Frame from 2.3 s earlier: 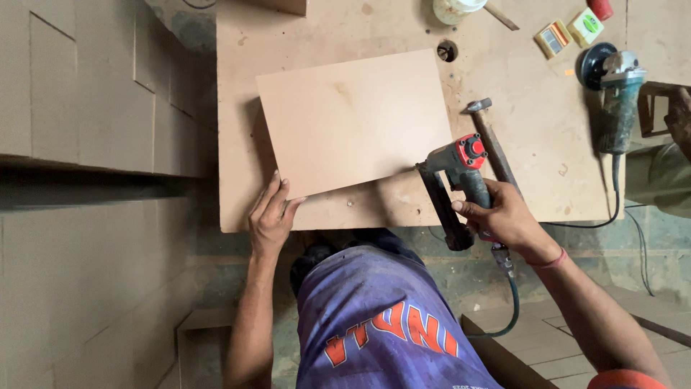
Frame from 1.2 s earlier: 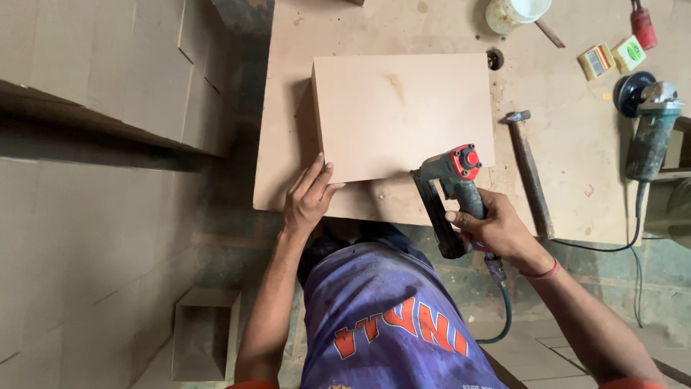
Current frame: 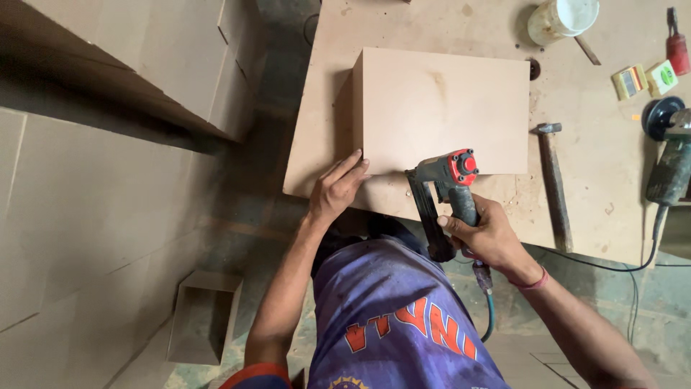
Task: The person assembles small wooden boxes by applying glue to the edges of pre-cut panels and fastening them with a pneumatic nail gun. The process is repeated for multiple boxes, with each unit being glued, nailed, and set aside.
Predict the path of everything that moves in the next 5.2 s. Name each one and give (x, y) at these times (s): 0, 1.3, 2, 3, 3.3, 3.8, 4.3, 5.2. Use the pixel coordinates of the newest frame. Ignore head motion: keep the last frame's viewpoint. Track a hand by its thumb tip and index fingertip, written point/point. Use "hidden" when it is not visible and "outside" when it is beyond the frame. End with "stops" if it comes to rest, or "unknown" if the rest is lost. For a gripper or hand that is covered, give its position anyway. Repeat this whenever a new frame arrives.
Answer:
open wooden MDF box: (443, 113) (445, 106) (428, 122) (403, 133) stops
red and grey pneumatic nail gun: (450, 191) (438, 183) (599, 210) (617, 127) (590, 127) (587, 126) (584, 126) (565, 153)
left hand: (366, 175)/(365, 161) (368, 180)/(368, 156) (509, 114)/(502, 73) (511, 131)/(515, 116) (510, 134)/(511, 110) (497, 161)/(494, 127) (497, 161)/(493, 125) (490, 179)/(488, 146)
right hand: (440, 221)/(441, 207) (433, 210)/(441, 207) (554, 230)/(560, 232) (585, 151)/(587, 149) (575, 147)/(589, 142) (579, 146)/(596, 142) (577, 144)/(593, 139) (565, 170)/(586, 162)

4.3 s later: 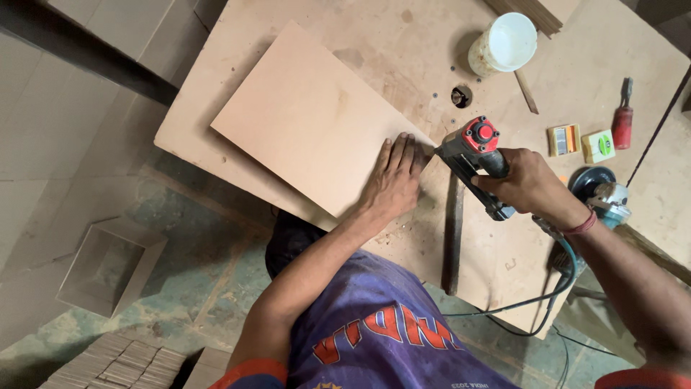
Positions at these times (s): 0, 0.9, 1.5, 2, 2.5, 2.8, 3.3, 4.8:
open wooden MDF box: (321, 126) (323, 125) (322, 127) (321, 128) (319, 129) (321, 130) (339, 143) (361, 182)
red and grey pneumatic nail gun: (475, 158) (455, 181) (434, 207) (409, 236) (424, 232) (497, 193) (534, 210) (534, 210)
left hand: (412, 184)/(414, 146) (398, 199)/(403, 165) (372, 198)/(378, 180) (368, 207)/(377, 179) (368, 203)/(376, 177) (368, 203)/(368, 169) (308, 86)/(282, 48) (248, 96)/(274, 92)
right hand: (478, 181)/(493, 181) (463, 204)/(484, 201) (446, 232)/(464, 229) (427, 260)/(438, 254) (436, 254)/(451, 257) (491, 215)/(504, 204) (420, 232)/(437, 213) (485, 261)/(478, 236)

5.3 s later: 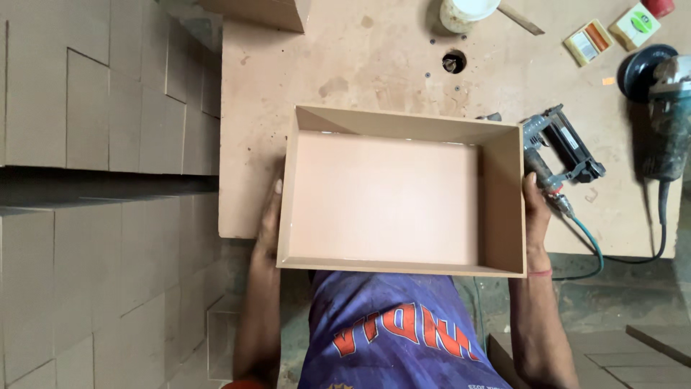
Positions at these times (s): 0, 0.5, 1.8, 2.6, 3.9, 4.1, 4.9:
open wooden MDF box: (399, 192) (402, 176) (391, 158) (384, 163) (369, 156) (371, 157) (372, 151)
red and grey pneumatic nail gun: (557, 153) (557, 153) (546, 140) (580, 152) (470, 100) (470, 99) (446, 107)
left hand: (278, 184)/(289, 146) (290, 167)/(290, 126) (412, 215)/(415, 194) (376, 175)/(374, 154) (424, 113)/(424, 105) (421, 113)/(427, 103) (399, 108)/(399, 96)
right hand: (539, 176)/(510, 161) (527, 140)/(489, 138) (535, 174)/(562, 137) (567, 167)/(575, 171) (460, 110)/(463, 131) (460, 109)/(465, 133) (441, 117)/(447, 137)

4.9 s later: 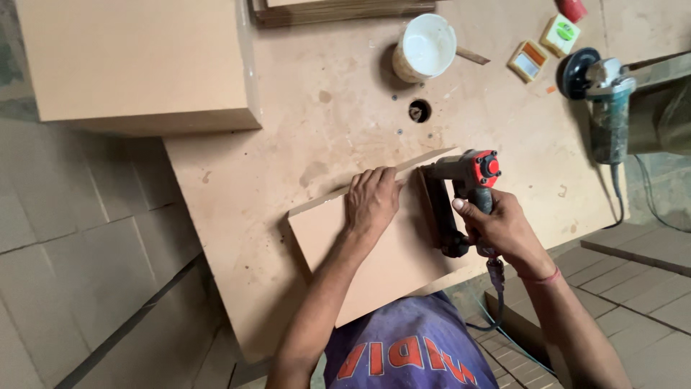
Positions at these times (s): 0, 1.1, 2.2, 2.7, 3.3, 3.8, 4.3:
open wooden MDF box: (389, 232) (388, 233) (386, 238) (378, 234) (372, 235) (370, 236) (359, 233)
red and grey pneumatic nail gun: (464, 192) (432, 201) (381, 220) (364, 219) (330, 227) (343, 231) (342, 218)
left hand: (401, 180)/(397, 168) (369, 190)/(371, 176) (326, 202)/(333, 197) (313, 210)/(318, 197) (319, 236)/(306, 215) (333, 263)/(319, 247) (329, 261)/(318, 249)
right hand: (459, 199)/(469, 215) (425, 209)/(441, 227) (380, 229)/(396, 244) (361, 231)/(381, 244) (334, 242)/(360, 253) (358, 250)/(373, 251) (367, 229)/(371, 218)

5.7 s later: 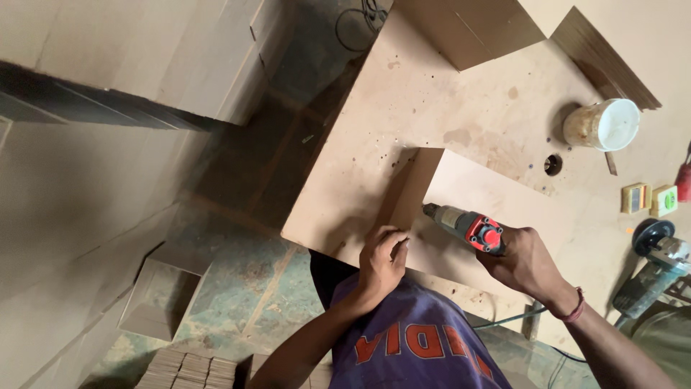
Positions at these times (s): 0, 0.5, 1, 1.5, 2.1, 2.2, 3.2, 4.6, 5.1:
open wooden MDF box: (480, 225) (473, 217) (478, 213) (470, 207) (453, 208) (454, 207) (464, 204) (453, 192) (453, 192)
red and grey pneumatic nail gun: (471, 229) (453, 255) (452, 257) (533, 227) (556, 242) (537, 236) stops
glue applicator stick: hidden hidden hidden hidden hidden hidden hidden (620, 107) (591, 107)
left hand: (406, 243)/(405, 234) (398, 252)/(394, 250) (389, 255)/(386, 253) (379, 217)/(378, 209) (393, 135)/(383, 123) (397, 134)/(385, 123) (362, 192)/(362, 149) (319, 140)/(322, 133) (325, 139)/(327, 131)
right hand: (485, 256)/(495, 254) (475, 280)/(464, 257) (477, 286)/(458, 253) (530, 255)/(534, 255) (539, 244)/(560, 244) (531, 238)/(551, 235) (538, 221)/(539, 213) (617, 122)/(616, 120) (593, 118)/(594, 115)

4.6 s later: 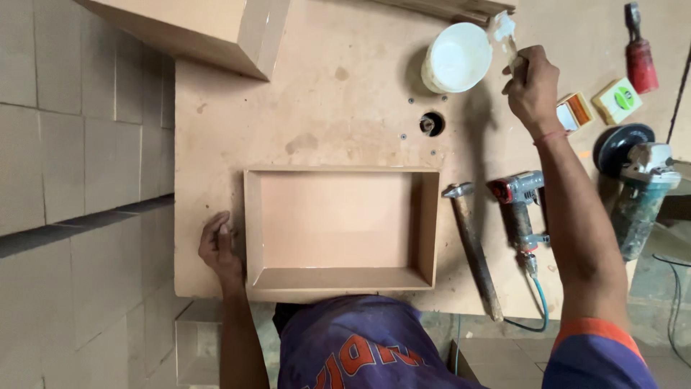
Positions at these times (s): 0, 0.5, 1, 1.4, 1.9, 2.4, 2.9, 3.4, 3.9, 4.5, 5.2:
open wooden MDF box: (341, 229) (341, 229) (341, 229) (341, 229) (341, 229) (341, 229) (341, 229) (341, 229) (311, 211) (287, 192) (295, 189)
glue applicator stick: (511, 49) (471, 69) (462, 70) (460, 88) (418, 264) (324, 287) (307, 285) (311, 270) (250, 277) (365, 272) (285, 286)
left hand: (224, 225)/(227, 217) (227, 222)/(229, 214) (225, 225)/(226, 216) (228, 224)/(227, 213) (211, 192)/(216, 191) (213, 189)/(218, 186) (216, 195)/(219, 195) (213, 194)/(212, 173) (227, 220)/(224, 194) (268, 257)/(265, 247) (236, 216)/(249, 188)
right hand: (517, 65)/(516, 62) (478, 78)/(481, 74) (472, 78)/(473, 81) (475, 98)/(469, 89) (405, 277)/(406, 264) (339, 311)/(340, 296) (295, 304)/(297, 286) (308, 296)/(311, 282) (266, 307)/(264, 285) (357, 287)/(367, 277) (294, 312)/(291, 289)

